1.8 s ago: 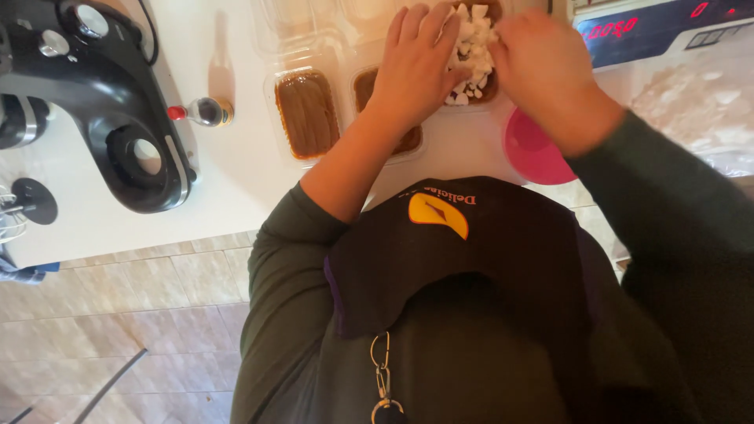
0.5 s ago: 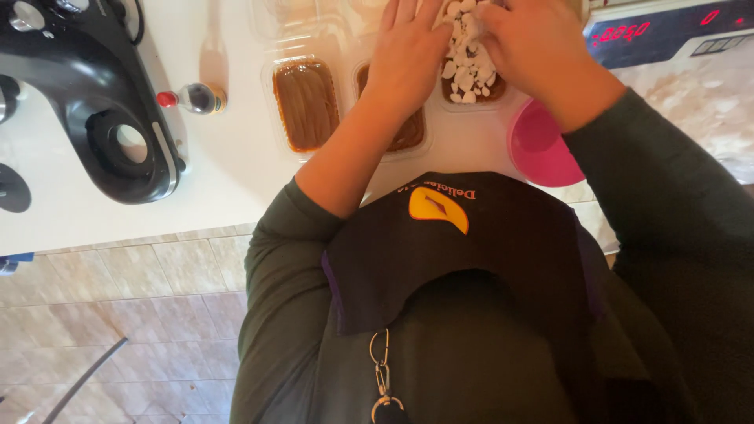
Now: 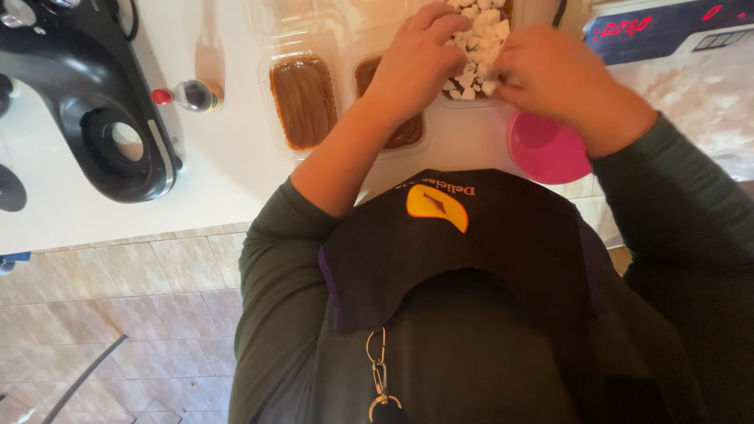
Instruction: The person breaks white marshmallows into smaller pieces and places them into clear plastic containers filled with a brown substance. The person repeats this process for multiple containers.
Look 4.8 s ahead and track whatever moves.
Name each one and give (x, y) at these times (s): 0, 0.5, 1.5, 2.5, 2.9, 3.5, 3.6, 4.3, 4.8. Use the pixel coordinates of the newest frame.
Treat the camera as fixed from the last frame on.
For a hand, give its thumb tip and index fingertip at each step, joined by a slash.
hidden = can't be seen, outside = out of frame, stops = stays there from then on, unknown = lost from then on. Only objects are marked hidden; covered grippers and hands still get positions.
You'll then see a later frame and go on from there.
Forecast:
left hand: (456, 70)/(453, 65) (456, 96)/(460, 73) (458, 78)/(461, 49) (468, 70)/(470, 19) (465, 62)/(464, 17) (457, 76)/(458, 53) (456, 73)/(454, 55) (443, 85)/(437, 73) (452, 103)/(446, 68)
right hand: (501, 87)/(499, 72) (506, 90)/(498, 71) (496, 90)/(491, 73) (495, 53)/(491, 38) (504, 50)/(500, 33) (494, 84)/(486, 67) (499, 83)/(492, 66) (485, 90)/(483, 77) (482, 94)/(478, 82)

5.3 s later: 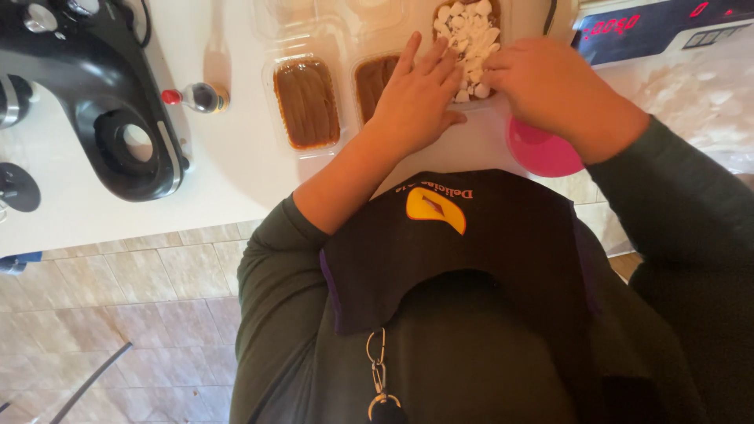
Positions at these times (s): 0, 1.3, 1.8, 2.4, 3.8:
left hand: (462, 123)/(457, 72) (475, 133)/(483, 19) (460, 132)/(466, 31) (464, 106)/(442, 23) (465, 132)/(443, 80)
right hand: (508, 93)/(489, 84) (498, 84)/(497, 59) (496, 74)/(484, 43) (500, 55)/(495, 29) (491, 99)/(479, 79)

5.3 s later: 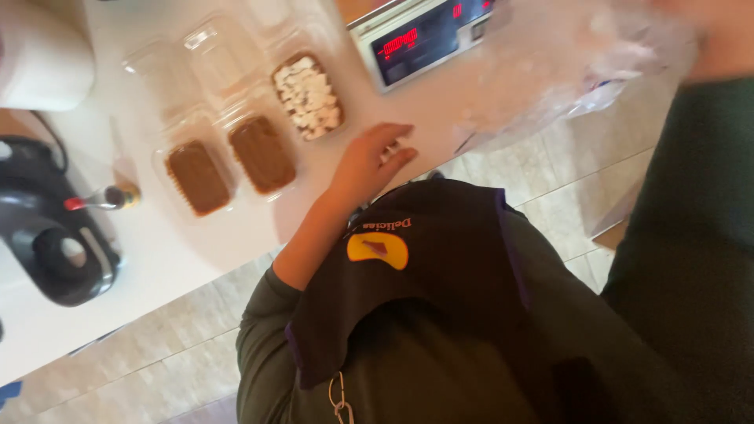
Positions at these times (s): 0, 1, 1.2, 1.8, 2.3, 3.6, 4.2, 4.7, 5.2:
plastic bag of marshmallows: (571, 65) (503, 113) (513, 123) (510, 112) (483, 105) (435, 107) (445, 121) (453, 115) (450, 106)
left hand: (413, 152)/(410, 126) (432, 144)/(421, 87) (434, 145)/(429, 90) (462, 142)/(473, 85) (467, 159)/(488, 112) (393, 139)/(369, 79) (379, 157)/(380, 119) (404, 148)/(416, 105) (403, 139)/(410, 98)
right hand: (636, 33)/(627, 10) (571, 27)/(568, 24) (604, 46)/(584, 41) (470, 127)/(471, 113) (450, 126)/(450, 121) (453, 109)/(442, 103) (473, 148)/(470, 122) (454, 139)/(454, 127) (448, 146)/(442, 133)

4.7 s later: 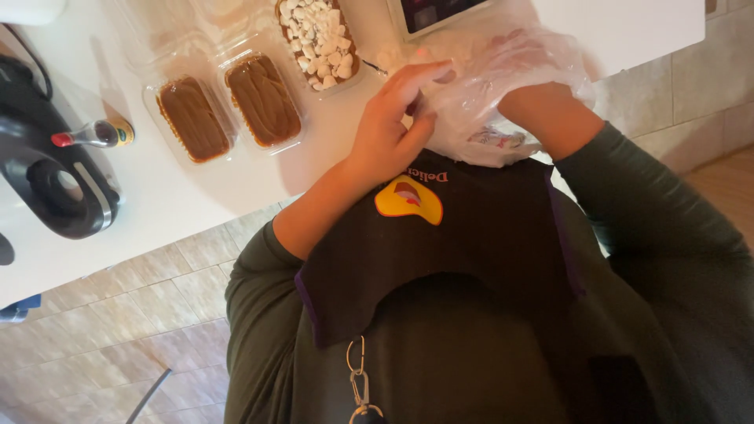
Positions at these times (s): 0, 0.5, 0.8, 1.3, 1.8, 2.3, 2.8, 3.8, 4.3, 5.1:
plastic bag of marshmallows: (489, 88) (484, 75) (486, 70) (485, 73) (494, 77) (508, 74) (508, 65) (580, 36) (556, 52) (556, 52)
left hand: (425, 115)/(445, 67) (424, 103)/(439, 55) (430, 107)/(444, 62) (427, 108)/(446, 60) (427, 70)/(426, 38) (420, 87)/(415, 60) (474, 125)/(473, 109) (544, 75)/(539, 44) (413, 23)/(416, 16) (374, 203)/(355, 186)
right hand: (481, 100)/(484, 86) (473, 108)/(469, 91) (456, 100)/(448, 83) (451, 101)/(437, 84) (514, 65)/(501, 47) (519, 101)/(513, 93) (477, 85)/(461, 59) (595, 57)/(589, 17) (624, 131)/(646, 103) (504, 192)/(483, 176)

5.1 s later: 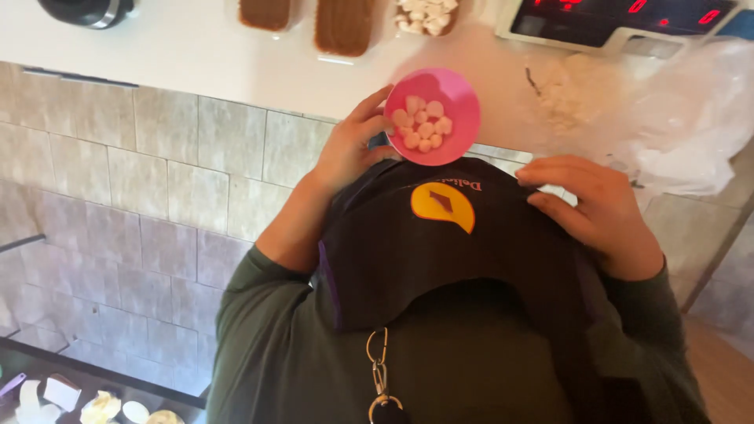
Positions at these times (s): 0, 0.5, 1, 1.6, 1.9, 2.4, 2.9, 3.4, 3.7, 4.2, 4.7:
pink plastic bowl: (432, 117) (421, 89) stops
white marshmallow: hidden hidden (400, 56) (423, 61) (440, 60) hidden hidden hidden hidden hidden hidden
left hand: (398, 156)/(393, 129) (382, 126)/(389, 91) (400, 63)/(407, 49) (416, 60)/(422, 44) (413, 67)/(416, 51) (408, 93)/(424, 61) (420, 59)/(429, 52) (413, 75)/(417, 63) (419, 102)/(414, 90) (418, 66)/(416, 51) (416, 72)/(430, 64)
right hand: (534, 198)/(526, 174) (397, 103)/(393, 77) (401, 70)/(407, 55) (418, 67)/(427, 63) (436, 69)/(435, 61) (442, 66)/(436, 64) (425, 69)/(418, 57) (421, 75)/(424, 70) (433, 83)/(426, 66) (408, 81)/(412, 64) (414, 76)/(421, 68)

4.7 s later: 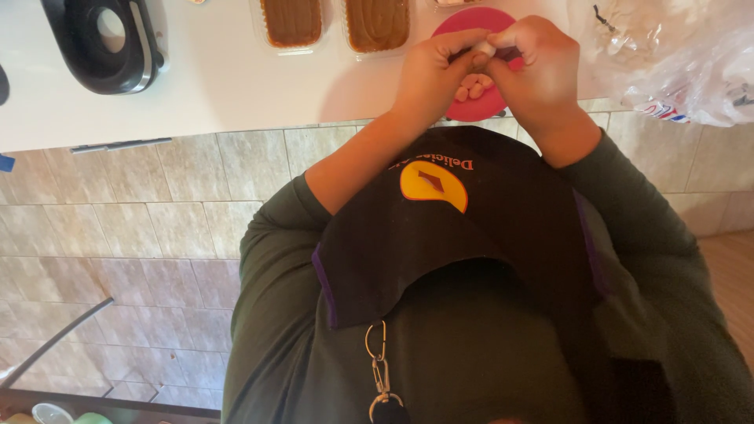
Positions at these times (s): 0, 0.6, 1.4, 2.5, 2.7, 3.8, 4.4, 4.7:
left hand: (486, 52)/(499, 40) (464, 83)/(470, 72) (479, 81)/(482, 54) (478, 64)/(489, 41) (470, 74)/(477, 50) (481, 48)/(494, 32) (473, 60)/(484, 46) (487, 76)/(494, 47)
right hand: (486, 57)/(495, 47) (510, 66)/(504, 46) (509, 64)/(505, 45) (510, 60)/(508, 48) (513, 56)/(508, 43) (489, 59)/(497, 41) (510, 68)/(508, 46) (522, 54)/(516, 39)

